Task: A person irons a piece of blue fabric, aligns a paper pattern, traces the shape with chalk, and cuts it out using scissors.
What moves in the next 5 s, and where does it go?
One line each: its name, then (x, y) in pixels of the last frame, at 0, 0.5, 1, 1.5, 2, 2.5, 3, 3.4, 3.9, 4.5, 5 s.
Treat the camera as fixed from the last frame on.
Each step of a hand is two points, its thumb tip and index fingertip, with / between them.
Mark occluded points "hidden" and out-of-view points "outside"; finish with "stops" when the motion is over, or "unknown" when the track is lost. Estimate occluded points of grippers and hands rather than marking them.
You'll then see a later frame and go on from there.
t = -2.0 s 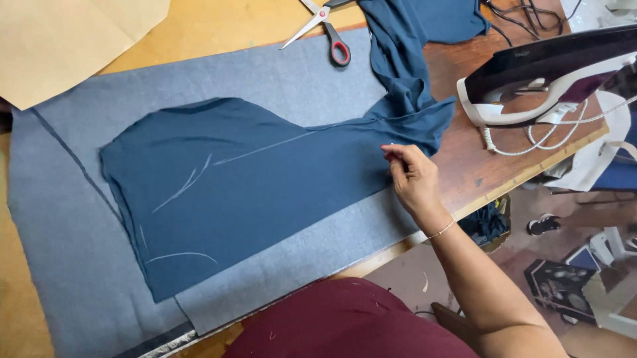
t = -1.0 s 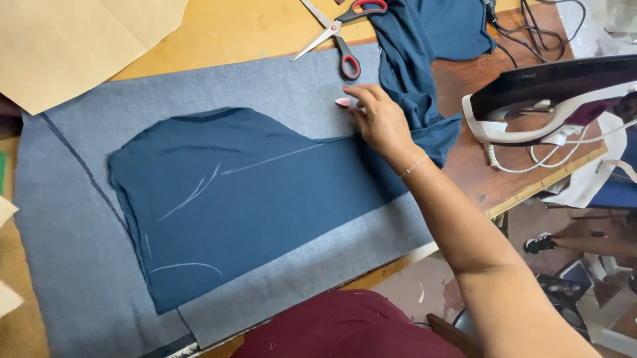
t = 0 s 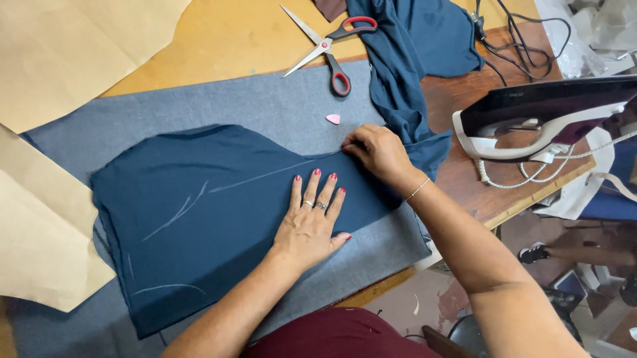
blue fabric with chalk lines: (264, 204) (257, 199) (255, 194) (252, 194) (250, 195) (252, 195) (253, 194) (250, 193) (245, 195) (255, 197) (258, 200)
left hand: (347, 236)/(341, 190) (326, 167)/(326, 159) (321, 163)/(322, 158) (323, 168)/(321, 160) (315, 149)/(316, 156) (315, 164)/(311, 159) (315, 163)/(311, 159) (318, 171)/(318, 155) (303, 164)/(294, 160) (309, 166)/(313, 164) (316, 193)/(319, 160)
right hand: (344, 148)/(347, 146) (345, 164)/(341, 155) (338, 160)/(338, 149) (344, 163)/(345, 156) (345, 151)/(345, 146) (335, 158)/(340, 153) (335, 152)/(343, 150) (339, 154)/(338, 152) (331, 147)/(336, 149) (401, 179)/(399, 172) (450, 170)/(446, 173)

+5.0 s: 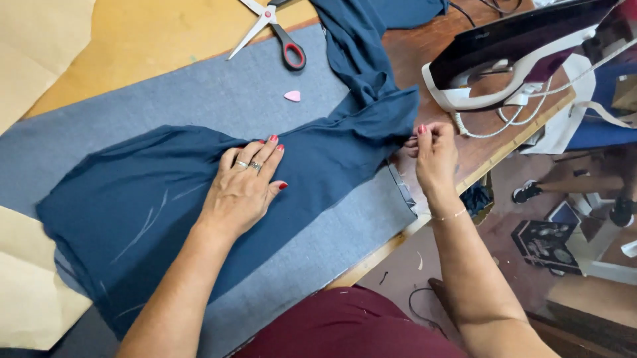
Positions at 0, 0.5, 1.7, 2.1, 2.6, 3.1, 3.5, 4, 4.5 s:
left hand: (284, 182)/(281, 147) (279, 179)/(279, 152) (289, 189)/(280, 149) (294, 214)/(287, 154) (294, 221)/(288, 156) (294, 223)/(288, 159) (293, 223)/(287, 158) (293, 224)/(286, 158) (292, 223)/(281, 155)
right hand: (423, 132)/(420, 135) (346, 295)/(291, 291) (323, 205)/(330, 217) (350, 180)/(353, 187) (373, 160)/(377, 169) (352, 152)/(357, 149) (327, 158)/(313, 151) (344, 148)/(326, 136) (315, 163)/(295, 152)

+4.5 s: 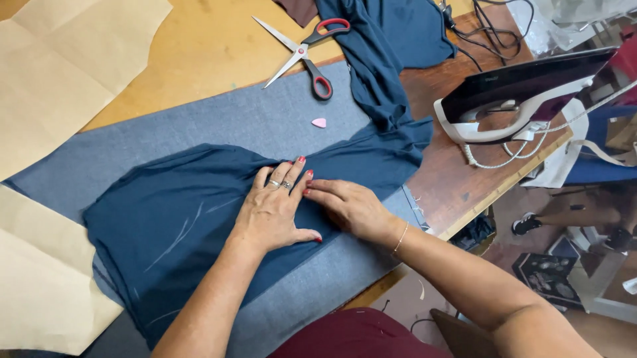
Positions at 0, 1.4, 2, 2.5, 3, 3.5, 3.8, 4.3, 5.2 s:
blue fabric with chalk lines: (251, 217) (268, 220) (270, 223) (271, 223) (272, 226) (269, 230) (265, 234) (259, 230) (264, 225)
left hand: (316, 238)/(310, 173) (184, 346)/outside (170, 343)/(162, 353) (174, 339)/(162, 351) (182, 346)/(152, 341) (173, 356)/(144, 355) (251, 279)/(239, 266) (254, 270)/(223, 235) (227, 279)/(183, 244)

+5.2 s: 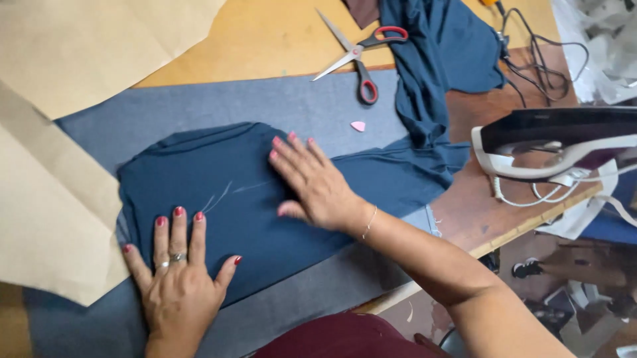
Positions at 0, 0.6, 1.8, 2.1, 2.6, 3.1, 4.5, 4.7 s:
purple and white iron: (562, 142) (562, 142) (579, 142) (577, 136) (529, 193) (409, 223) (410, 202) (381, 215)
left hand: (238, 259)/(203, 216) (241, 255)/(206, 214) (356, 175)/(365, 163) (352, 160)/(361, 149) (344, 152)/(350, 134) (354, 149)/(352, 149) (257, 248)/(248, 223) (251, 294)/(240, 262)
right hand: (280, 226)/(269, 172) (402, 197)/(400, 184) (533, 163)/(551, 153) (548, 157)/(561, 150) (537, 208)/(559, 199) (388, 253)/(402, 228) (407, 182)/(427, 170) (384, 209)/(409, 195)

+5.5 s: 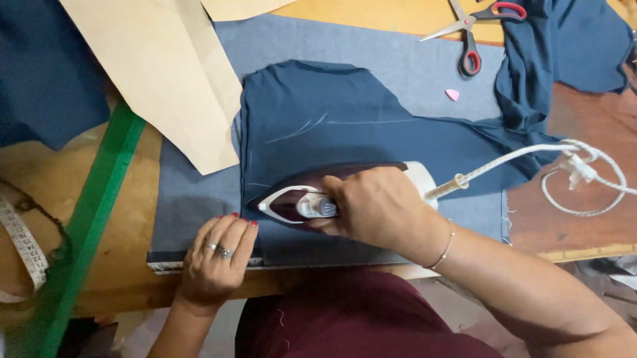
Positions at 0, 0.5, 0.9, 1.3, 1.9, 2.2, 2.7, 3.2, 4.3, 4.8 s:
purple and white iron: (328, 199) (317, 162) (343, 132) (416, 149) hidden hidden outside outside stops
creased tan paper sleeve pattern: (244, 8) (244, 8) (244, 8) (244, 8) (244, 8) (244, 8) (244, 8) (244, 8) (353, 205) (355, 213)
left hand: (250, 228)/(254, 225) (292, 242)/(300, 232) (319, 185)/(311, 164) (326, 181)/(294, 128) (329, 185)/(300, 132) (328, 184)/(298, 131) (318, 180)/(289, 134) (161, 133)/(112, 130) (368, 216)/(373, 203) (189, 154)/(269, 144)
right hand: (315, 224)/(346, 197) (298, 180)/(310, 142) (320, 138)/(351, 115) (399, 145)/(428, 133) (615, 191)/outside outside outside/(636, 179) (596, 195)/(604, 190) (435, 198)/(440, 178) (427, 229)/(421, 229)

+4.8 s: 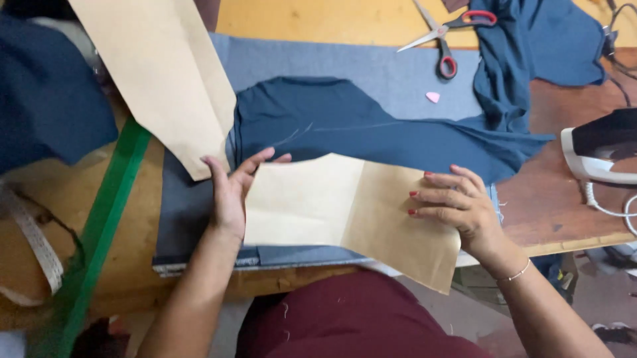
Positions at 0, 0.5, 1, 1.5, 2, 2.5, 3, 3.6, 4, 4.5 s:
creased tan paper sleeve pattern: (353, 207) (365, 209) (373, 203) outside outside outside outside outside hidden hidden
tan paper bodice pattern with curved neckline: (169, 70) (169, 70) (169, 70) (117, 52) (293, 204) (361, 176) (351, 163) (346, 166) (340, 167) (336, 161)
left hand: (200, 159)/(272, 148) (260, 170)/(270, 163) (269, 198)/(263, 201) (149, 146)/(144, 155) (219, 232)/(240, 218) (290, 164)/(308, 152) (277, 160)/(280, 138) (332, 203)/(320, 163) (320, 193)/(322, 163) (318, 194)/(321, 164)
right hand: (422, 217)/(416, 217) (466, 188)/(461, 171) (451, 195)/(453, 191) (442, 1)/outside (446, 182)/(413, 138) (443, 189)/(446, 183) (432, 169)/(445, 153) (425, 172)/(437, 153) (428, 176)/(445, 155) (424, 175)/(439, 157)

